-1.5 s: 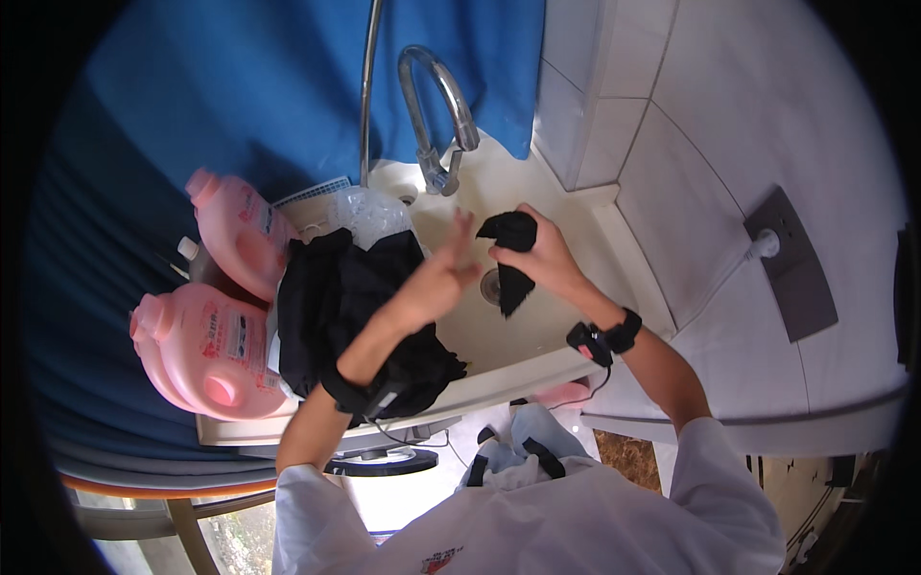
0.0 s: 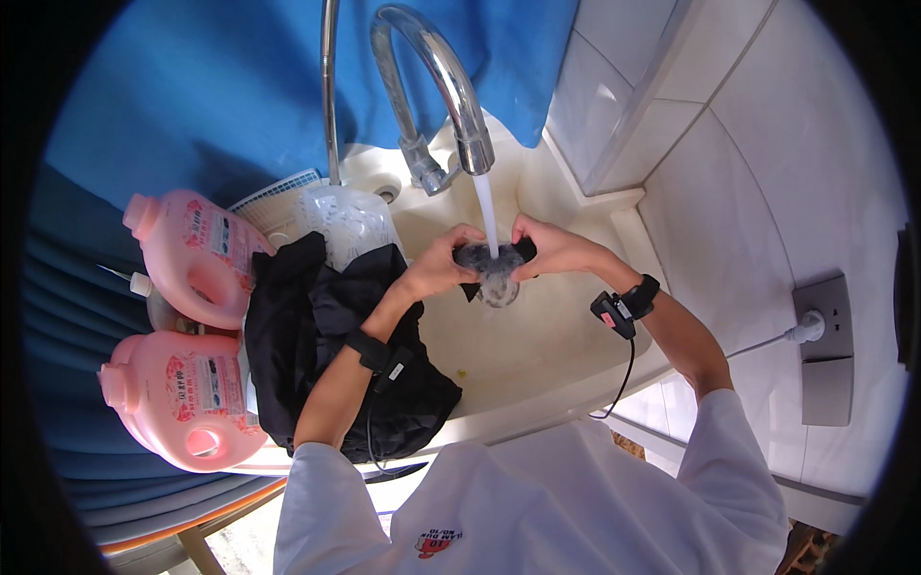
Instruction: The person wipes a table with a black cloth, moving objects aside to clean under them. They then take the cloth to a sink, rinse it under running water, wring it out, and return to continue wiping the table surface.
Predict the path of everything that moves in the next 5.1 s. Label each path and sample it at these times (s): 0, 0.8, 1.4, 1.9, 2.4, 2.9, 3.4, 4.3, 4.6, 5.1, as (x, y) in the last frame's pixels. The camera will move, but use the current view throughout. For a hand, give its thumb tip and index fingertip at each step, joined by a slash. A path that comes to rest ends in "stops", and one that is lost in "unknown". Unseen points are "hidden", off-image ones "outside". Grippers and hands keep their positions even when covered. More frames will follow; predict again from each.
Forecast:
black wiping cloth: (494, 259) (497, 271) (497, 272) (502, 261) (514, 264) (498, 273) (505, 261) (522, 262) (521, 265) (523, 271)
left hand: (478, 278)/(484, 238) (507, 260)/(508, 231) (495, 285)/(502, 233) (498, 295)/(468, 229) (497, 290)/(487, 260) (475, 255)/(477, 205) (443, 196)/(462, 162) (505, 277)/(509, 247) (504, 278)/(511, 248) (496, 268)/(511, 241)
right hand: (512, 276)/(510, 242) (478, 300)/(476, 281) (482, 296)/(475, 266) (485, 286)/(477, 261) (535, 271)/(518, 228) (488, 296)/(485, 272) (489, 286)/(487, 256) (533, 284)/(499, 216) (526, 287)/(511, 259) (523, 299)/(509, 279)

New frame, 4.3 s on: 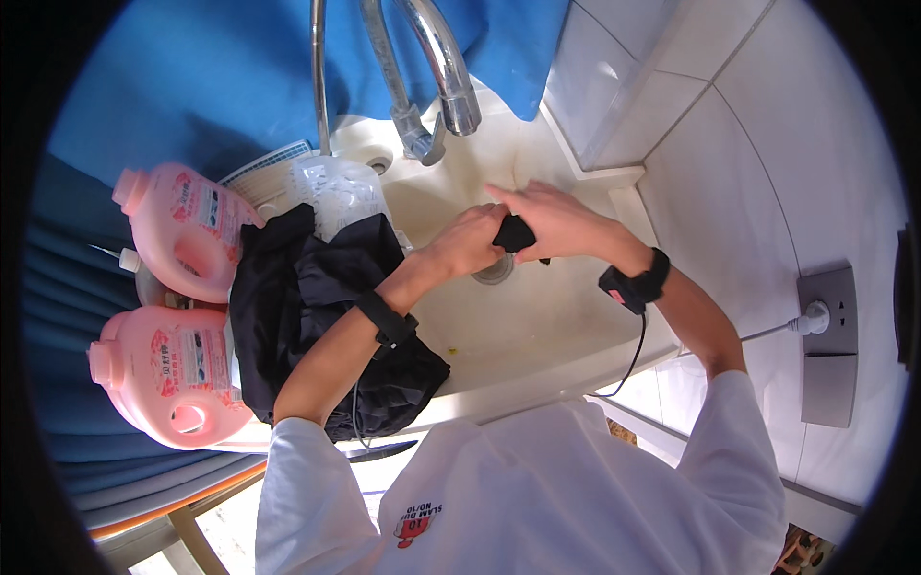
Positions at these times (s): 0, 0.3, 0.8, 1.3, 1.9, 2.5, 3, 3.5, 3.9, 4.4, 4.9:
black wiping cloth: (514, 234) (513, 237) (515, 243) (504, 233) (496, 232) (472, 234) (451, 230) (461, 229) (463, 229) (459, 230) (457, 232)
round metal drain strainer: (492, 269) (492, 269) (492, 269) (492, 269) (492, 269) (492, 269) (483, 253) (494, 214) (496, 215) (498, 225) (490, 253)
left hand: (496, 249)/(501, 219) (495, 249)/(503, 219) (487, 240)/(504, 212) (495, 248)/(492, 238) (485, 240)/(478, 232) (452, 253)/(443, 242) (424, 254)/(418, 240) (432, 249)/(429, 238) (435, 247)/(432, 237) (432, 249)/(427, 239) (431, 254)/(425, 240)
right hand: (524, 257)/(491, 185) (518, 260)/(503, 232) (514, 272)/(500, 251) (514, 234)/(494, 204) (506, 240)/(492, 210) (518, 246)/(516, 241) (493, 271)/(495, 270) (507, 231)/(506, 227) (511, 229)/(505, 224) (509, 238)/(505, 234) (501, 261)/(502, 262)

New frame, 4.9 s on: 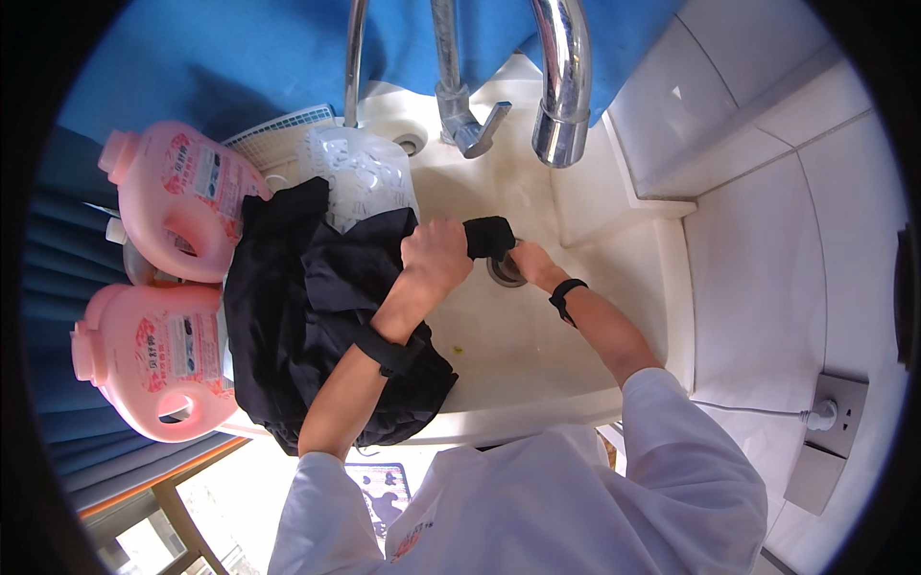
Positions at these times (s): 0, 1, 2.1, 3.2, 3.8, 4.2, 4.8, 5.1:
black wiping cloth: (485, 237) (482, 238) (518, 252) (608, 492) (666, 573) (682, 569) (739, 555) (765, 545)
left hand: (454, 258)/(448, 240) (448, 254)/(446, 240) (513, 274)/(509, 273) (608, 501)/(620, 469) outside/(687, 561) (706, 565)/(709, 554) (759, 552)/(755, 552) (784, 537)/(784, 535)
right hand: (518, 261)/(519, 262) (515, 251)/(513, 249) (539, 239)/(537, 226) (586, 523)/(609, 487) outside outside unknown

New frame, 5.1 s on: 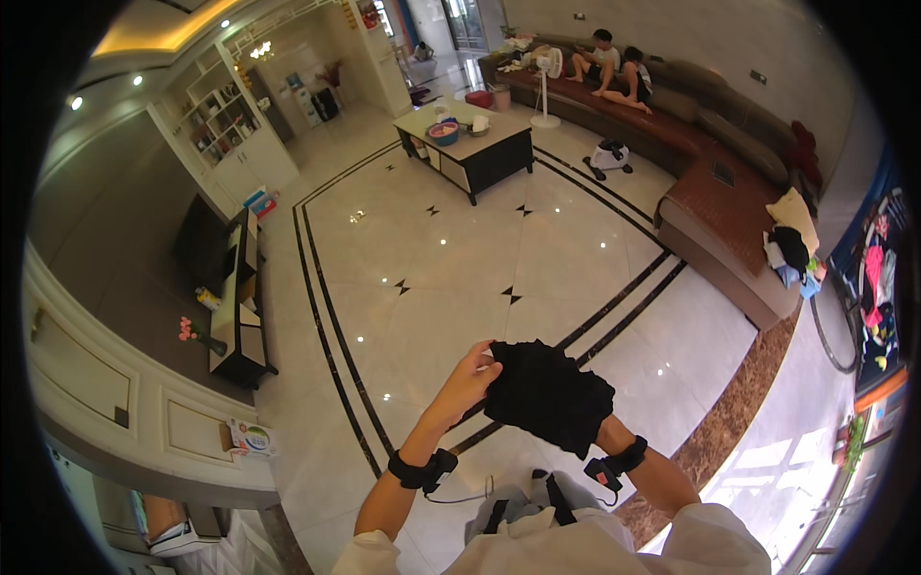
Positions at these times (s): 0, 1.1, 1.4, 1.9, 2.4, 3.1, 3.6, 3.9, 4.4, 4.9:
black wiping cloth: (547, 395) (479, 137) (456, 121) (416, 111) (397, 115) (398, 122) (420, 122) (420, 123) (406, 121) (418, 122)
left hand: (499, 367)/(499, 347) (455, 121)/(453, 123) (430, 97)/(429, 101) (396, 97)/(399, 101) (383, 106)/(383, 110) (391, 120)/(393, 123) (392, 128)/(392, 131) (393, 124)/(390, 122) (396, 118)/(397, 127) (399, 120)/(398, 127)

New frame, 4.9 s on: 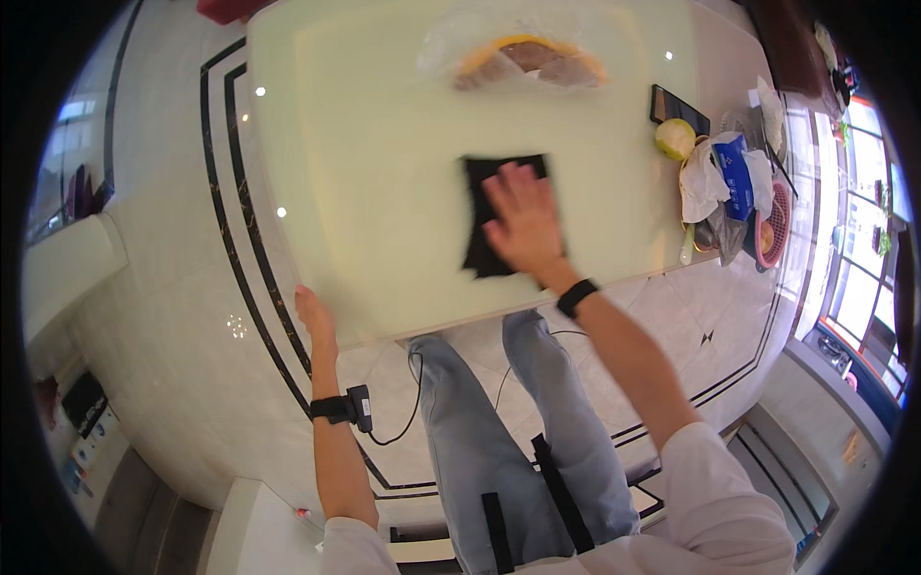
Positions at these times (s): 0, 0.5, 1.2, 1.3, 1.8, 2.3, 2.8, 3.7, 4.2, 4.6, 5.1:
black wiping cloth: (511, 214) (558, 194) (597, 231) (635, 242) (574, 226) (333, 221) (350, 222) (380, 226) (393, 190) (306, 17) (408, 236)
left hand: (296, 286)/(303, 286) (302, 286)/(315, 284) (283, 235)/(276, 259) (280, 234)/(278, 253) (292, 235)/(305, 243) (264, 174)/(261, 193) (272, 144)/(274, 171) (270, 49)/(252, 44) (291, 7)/(283, 5) outside/(300, 9) (449, 53)/(471, 26)
right hand: (493, 225)/(494, 179) (539, 185)/(567, 152) (579, 232)/(606, 198) (617, 234)/(645, 208) (558, 212)/(595, 193) (316, 229)/(322, 183) unknown

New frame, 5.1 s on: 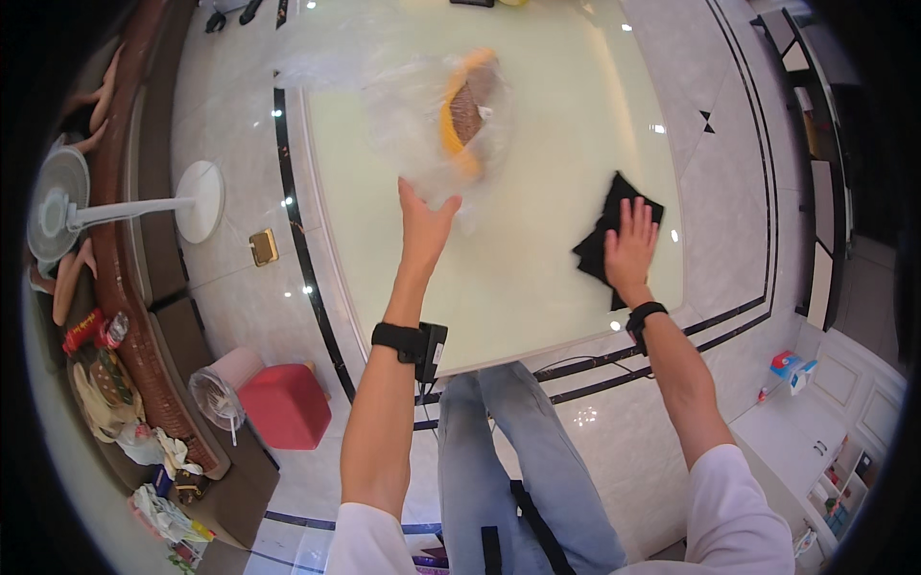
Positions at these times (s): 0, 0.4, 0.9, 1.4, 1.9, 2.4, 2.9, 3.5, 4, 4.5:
black wiping cloth: (620, 239) (636, 234) (389, 291) (506, 288) (540, 306) (361, 148) (478, 341) (399, 107) (421, 236) (427, 213)
clear plastic bag with orange and brown food slice: (465, 112) (488, 93) (487, 89) (489, 92) (501, 86) stops
left hand: (458, 198)/(409, 180) (516, 174)/(496, 149) (354, 254)/(351, 223) (406, 150)/(392, 135) (479, 14)/outside (341, 69)/(353, 39) (344, 70)/(344, 39) (338, 63)/(341, 38) (338, 22)/outside (341, 37)/(341, 15)
right hand: (608, 232)/(623, 199) (629, 226)/(647, 198) (373, 290)/(382, 251) (496, 282)/(527, 253) (537, 299)/(572, 287) (340, 147)/(373, 120) (481, 331)/(517, 338) (389, 92)/(432, 87) (417, 230)/(459, 231) (435, 201)/(474, 208)

